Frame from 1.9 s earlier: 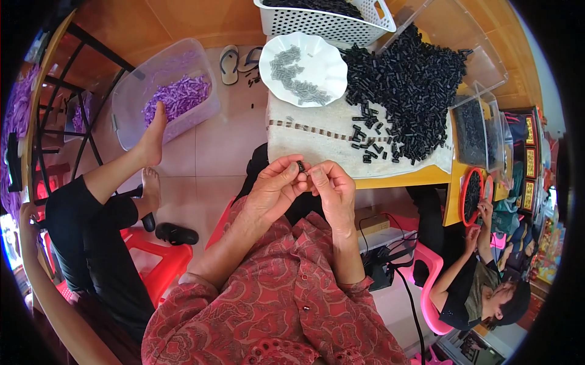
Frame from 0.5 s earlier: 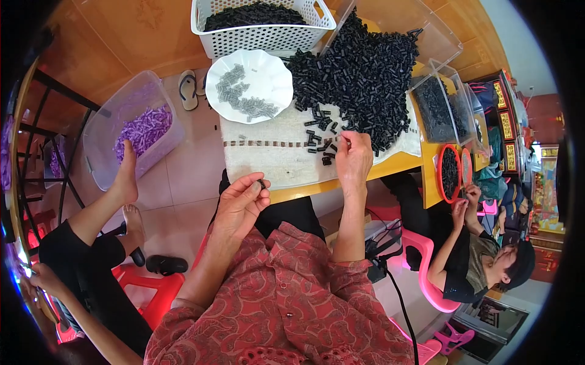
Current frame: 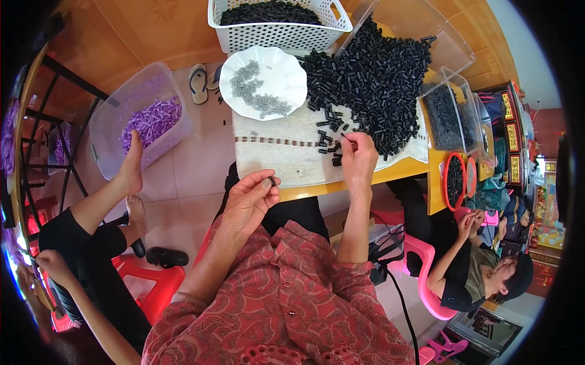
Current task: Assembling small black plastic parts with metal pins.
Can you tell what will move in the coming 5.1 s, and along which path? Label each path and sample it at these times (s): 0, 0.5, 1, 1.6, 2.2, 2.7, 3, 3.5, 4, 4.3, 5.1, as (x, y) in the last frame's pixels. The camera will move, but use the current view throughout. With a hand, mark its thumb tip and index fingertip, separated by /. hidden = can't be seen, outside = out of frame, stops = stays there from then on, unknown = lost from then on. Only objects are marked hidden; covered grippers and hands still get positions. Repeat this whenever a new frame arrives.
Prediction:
small black plastic lever piece: (353, 144) (300, 175) (280, 185) (278, 185) (277, 186) (276, 186) (277, 186) (280, 187) (276, 184) stops
right hand: (345, 141)/(348, 137) (302, 182)/(308, 173) (284, 194)/(287, 187) (282, 193)/(286, 188) (281, 194)/(283, 190) (279, 194)/(284, 192) (279, 195)/(284, 190) (281, 193)/(286, 186) (277, 192)/(280, 186) (274, 195)/(279, 186) (279, 192)/(281, 182)

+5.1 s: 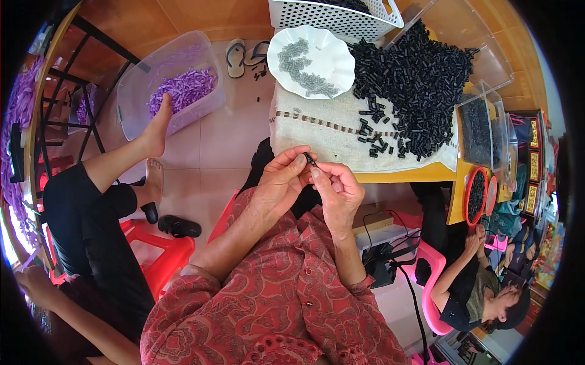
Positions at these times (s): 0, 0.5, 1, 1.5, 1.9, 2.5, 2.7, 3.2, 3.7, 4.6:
small black plastic part: (308, 158) (309, 159) (310, 161) (308, 159) (308, 160) (310, 162) (311, 163) (312, 164) (312, 166) (314, 168)
left hand: (298, 157)/(306, 148) (300, 160)/(307, 149) (302, 162)/(308, 152) (299, 160)/(307, 151) (300, 160)/(307, 151) (302, 164)/(309, 154) (302, 163)/(310, 153) (302, 163)/(311, 152) (305, 165)/(311, 145) (308, 168)/(317, 151)

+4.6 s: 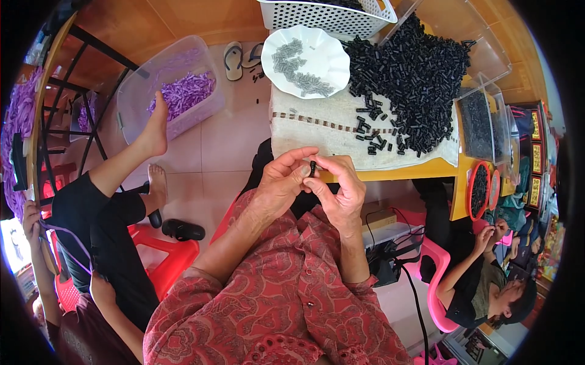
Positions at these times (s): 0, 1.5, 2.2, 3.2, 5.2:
left hand: (305, 168)/(314, 151) (317, 189)/(321, 156) (308, 168)/(317, 150) (299, 163)/(304, 155) (295, 156)/(300, 147)
right hand: (308, 180)/(321, 160) (313, 181)/(326, 165) (313, 180)/(322, 161) (312, 166)/(317, 161) (344, 131)/(344, 127)

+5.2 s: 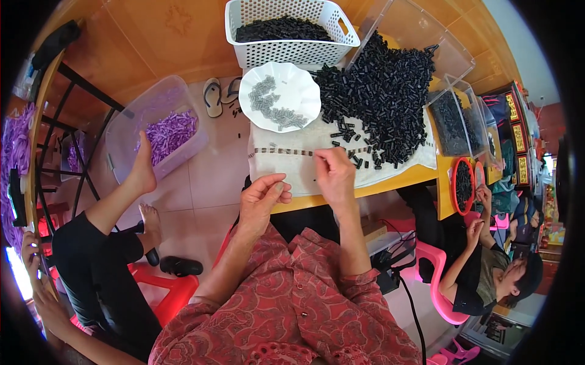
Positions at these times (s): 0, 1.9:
right hand: (321, 157)/(321, 154) (352, 153)/(349, 143)

